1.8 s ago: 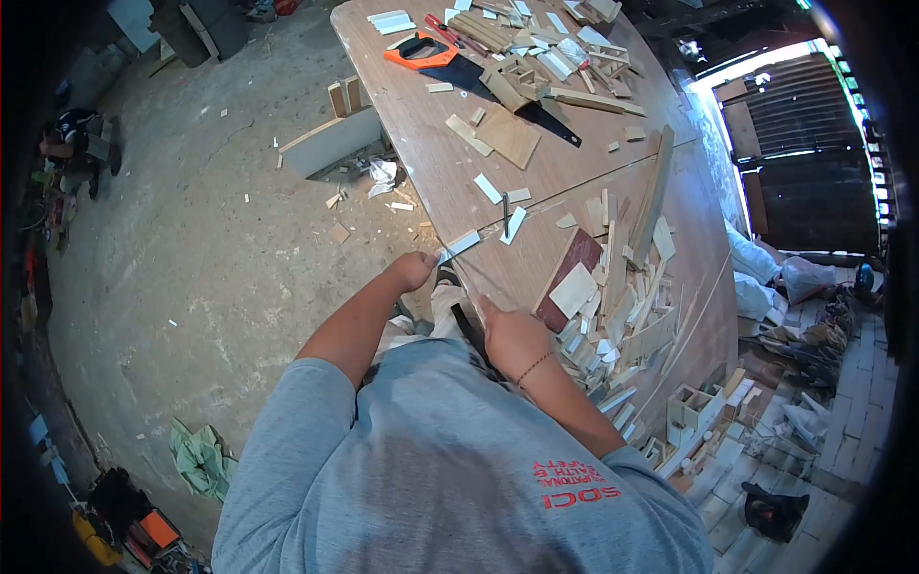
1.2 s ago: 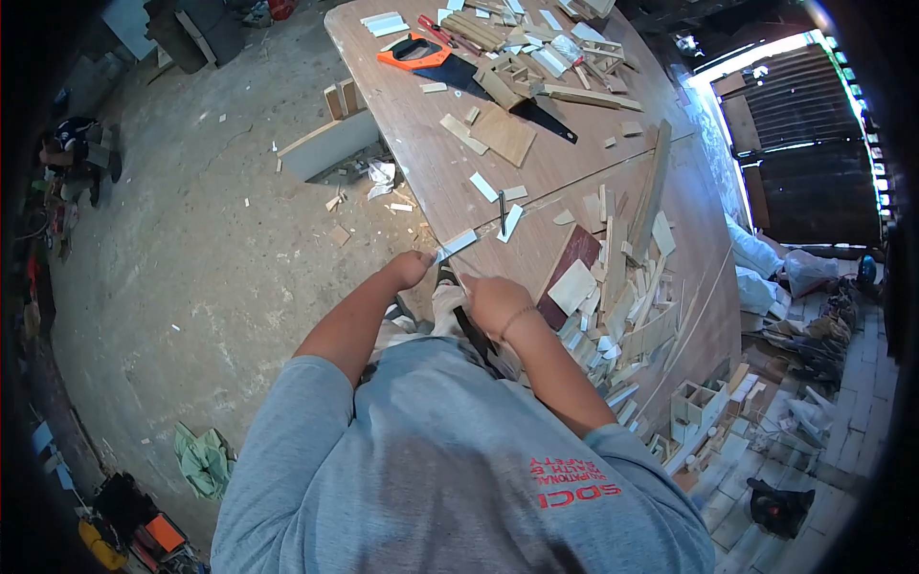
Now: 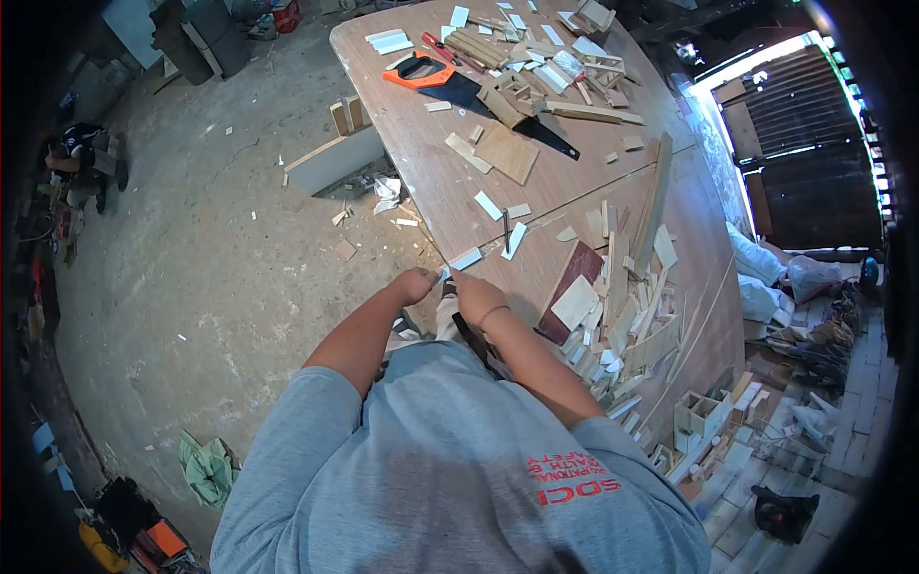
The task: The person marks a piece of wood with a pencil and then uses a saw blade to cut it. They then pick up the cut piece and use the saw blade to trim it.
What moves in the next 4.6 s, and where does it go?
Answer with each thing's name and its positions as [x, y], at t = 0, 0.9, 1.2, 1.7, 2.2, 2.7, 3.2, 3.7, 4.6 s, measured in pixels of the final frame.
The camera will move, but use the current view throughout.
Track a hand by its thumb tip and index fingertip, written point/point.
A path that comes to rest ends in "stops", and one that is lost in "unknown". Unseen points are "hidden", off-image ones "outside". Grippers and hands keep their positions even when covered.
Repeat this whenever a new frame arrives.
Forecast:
thin saw blade with black handle: [435, 245] [430, 242] [433, 246] [443, 262] [447, 267] [446, 262] [444, 267] [467, 295] [444, 269]
left hand: [440, 269]/[430, 287] [440, 271]/[429, 281] [440, 270]/[430, 282] [440, 271]/[429, 281] [440, 271]/[430, 282] [440, 270]/[430, 284] [440, 271]/[430, 287] [441, 277]/[427, 285] [440, 288]/[424, 284]
right hand: [461, 290]/[453, 274] [453, 282]/[447, 262] [457, 286]/[449, 267] [464, 301]/[458, 278] [470, 307]/[463, 284] [468, 308]/[463, 283] [468, 310]/[460, 290] [498, 340]/[495, 320] [466, 312]/[463, 298]

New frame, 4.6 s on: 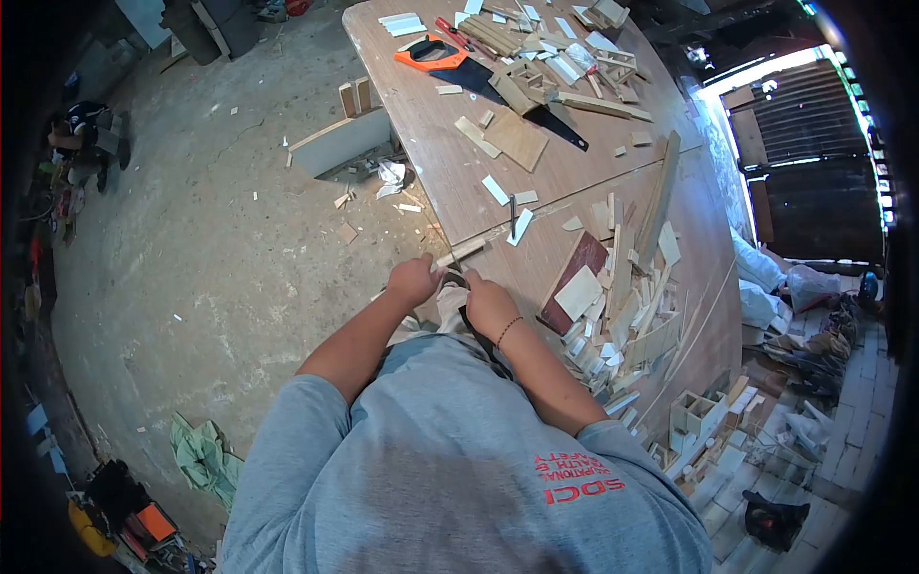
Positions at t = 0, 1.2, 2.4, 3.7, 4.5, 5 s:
thin saw blade with black handle: [449, 250] [450, 241] [451, 247] [464, 263] [452, 247] [464, 270]
left hand: [444, 270]/[427, 266] [453, 263]/[435, 264] [457, 257]/[433, 269] [451, 254]/[438, 266] stops
right hand: [470, 295]/[468, 280] [474, 295]/[468, 263] [473, 283]/[471, 269] [486, 314]/[479, 287] [486, 296]/[475, 276] [491, 320]/[484, 293]

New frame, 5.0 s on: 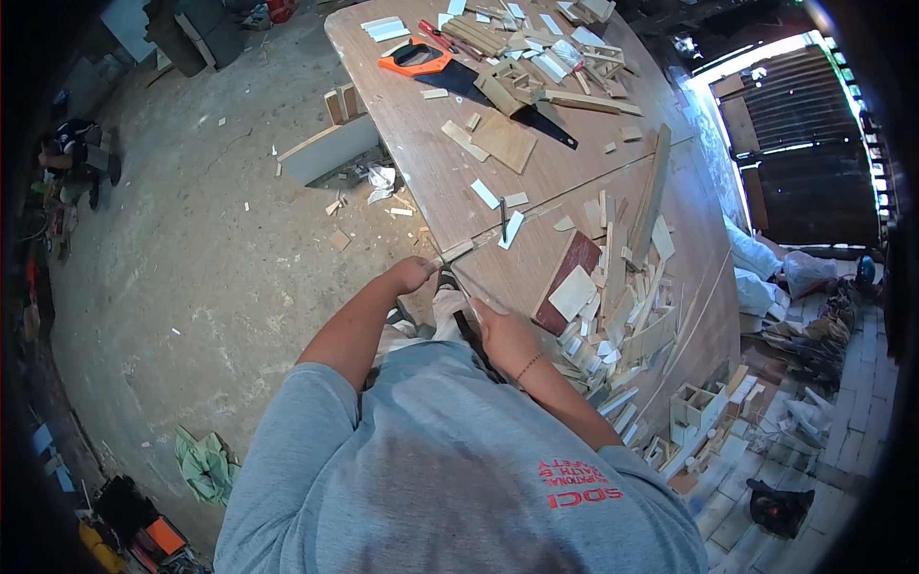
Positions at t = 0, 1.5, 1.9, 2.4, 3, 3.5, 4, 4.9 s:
thin saw blade with black handle: [455, 278] [447, 266] [443, 262] [449, 269] [439, 250] [484, 297] [566, 226] [554, 150]
left hand: [440, 264]/[429, 279] [437, 264]/[429, 275] [440, 262]/[429, 275] [441, 260]/[431, 276] [446, 261]/[431, 278] [441, 255]/[429, 275] [432, 219]/[441, 272] [442, 273]/[442, 242]
right hand: [484, 327]/[477, 300] [476, 304]/[469, 294] [467, 298]/[454, 278] [477, 308]/[468, 286] [469, 288]/[459, 272] [535, 350]/[524, 322] [565, 303]/[566, 297] [498, 243]/[497, 244]

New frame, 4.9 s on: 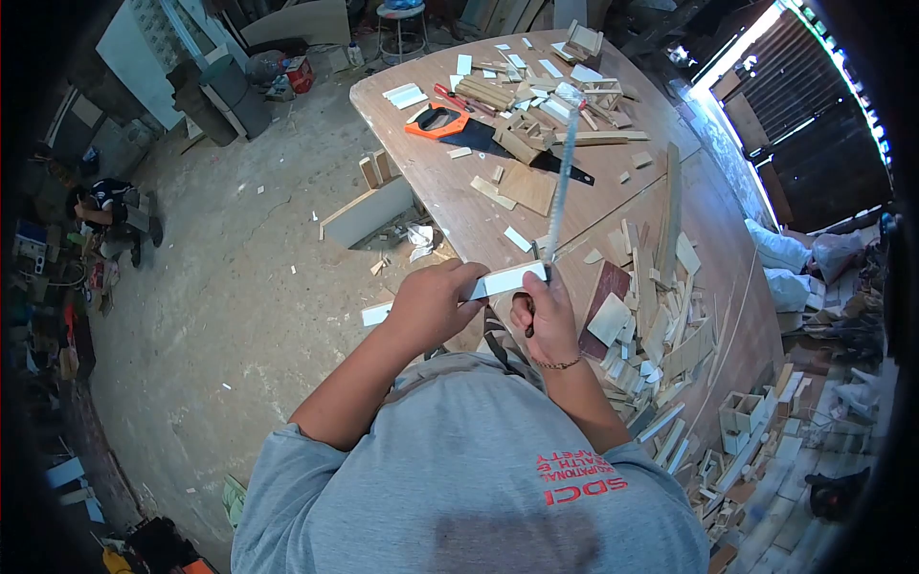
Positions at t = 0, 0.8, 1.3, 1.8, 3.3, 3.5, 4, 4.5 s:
white-faced wood strip: [474, 288] [487, 298] [506, 301] [494, 310] [479, 309] [477, 309] [488, 302] [486, 300]
thin saw blade with black handle: [561, 189] [575, 182] [594, 180] [591, 189] [500, 294] [485, 292] [486, 292] [507, 315]
left hand: [485, 304]/[483, 278] [472, 324]/[475, 297] [489, 316]/[490, 324] [486, 319]/[474, 330] [477, 316]/[466, 323] [471, 316]/[460, 329] [486, 306]/[477, 317] [484, 306]/[471, 311]
right hand: [528, 273]/[528, 274] [533, 287]/[539, 269] [561, 274]/[561, 265] [560, 284]/[561, 271] [534, 339]/[526, 315] [516, 341]/[507, 316] [516, 338]/[506, 314] [535, 354]/[527, 331]

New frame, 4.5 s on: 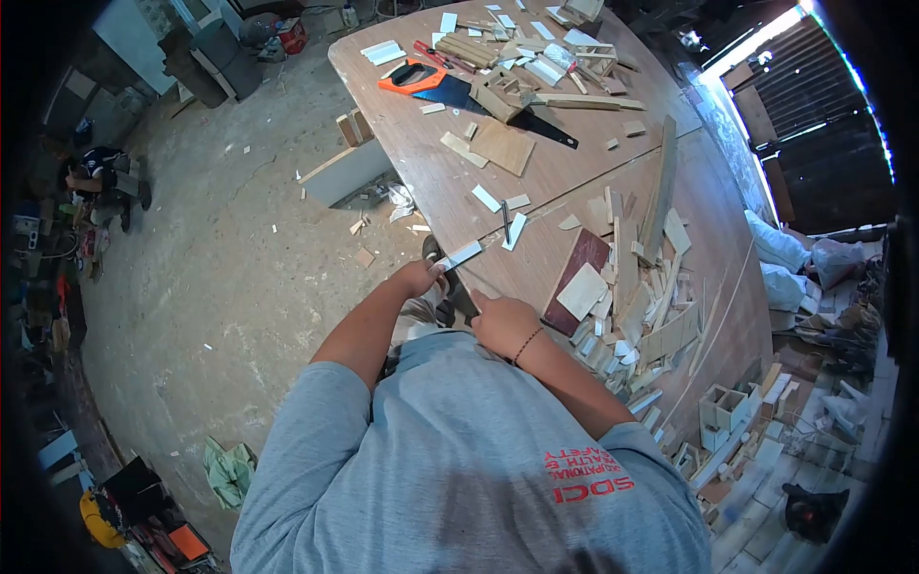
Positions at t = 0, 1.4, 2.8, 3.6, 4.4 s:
thin saw blade with black handle: [458, 276] [440, 250] [442, 254] [448, 259] [439, 247]
right hand: [485, 320]/[480, 294] [467, 289]/[463, 276] [465, 294]/[459, 271] [469, 298]/[461, 272] [464, 286]/[456, 266]

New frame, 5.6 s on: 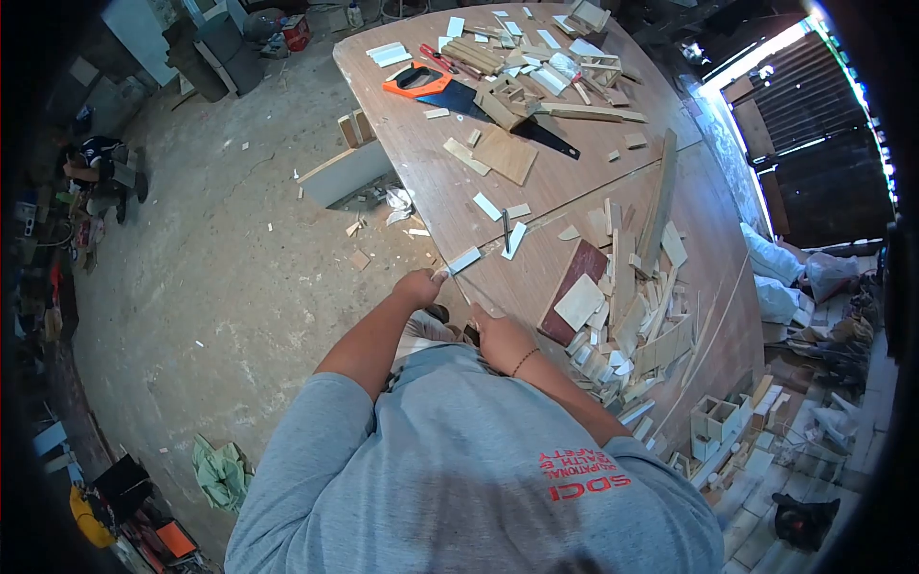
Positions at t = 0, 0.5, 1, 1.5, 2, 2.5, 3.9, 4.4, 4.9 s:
thin saw blade with black handle: [458, 286] [439, 254] [445, 265] [454, 279] [456, 281] [467, 293] [474, 246] [469, 246] [460, 244]
left hand: [445, 273]/[433, 280] [445, 273]/[431, 282] [445, 272]/[430, 281] [445, 272]/[430, 281] [445, 272]/[430, 280] [448, 280]/[432, 286] [440, 287]/[428, 284] [429, 289]/[420, 286] [429, 290]/[425, 288]
right hand: [484, 328]/[477, 308] [463, 295]/[458, 278] [468, 299]/[459, 282] [478, 315]/[466, 294] [481, 313]/[470, 293] [496, 331]/[486, 309] [515, 318]/[518, 306] [513, 317]/[515, 305] [506, 315]/[508, 304]

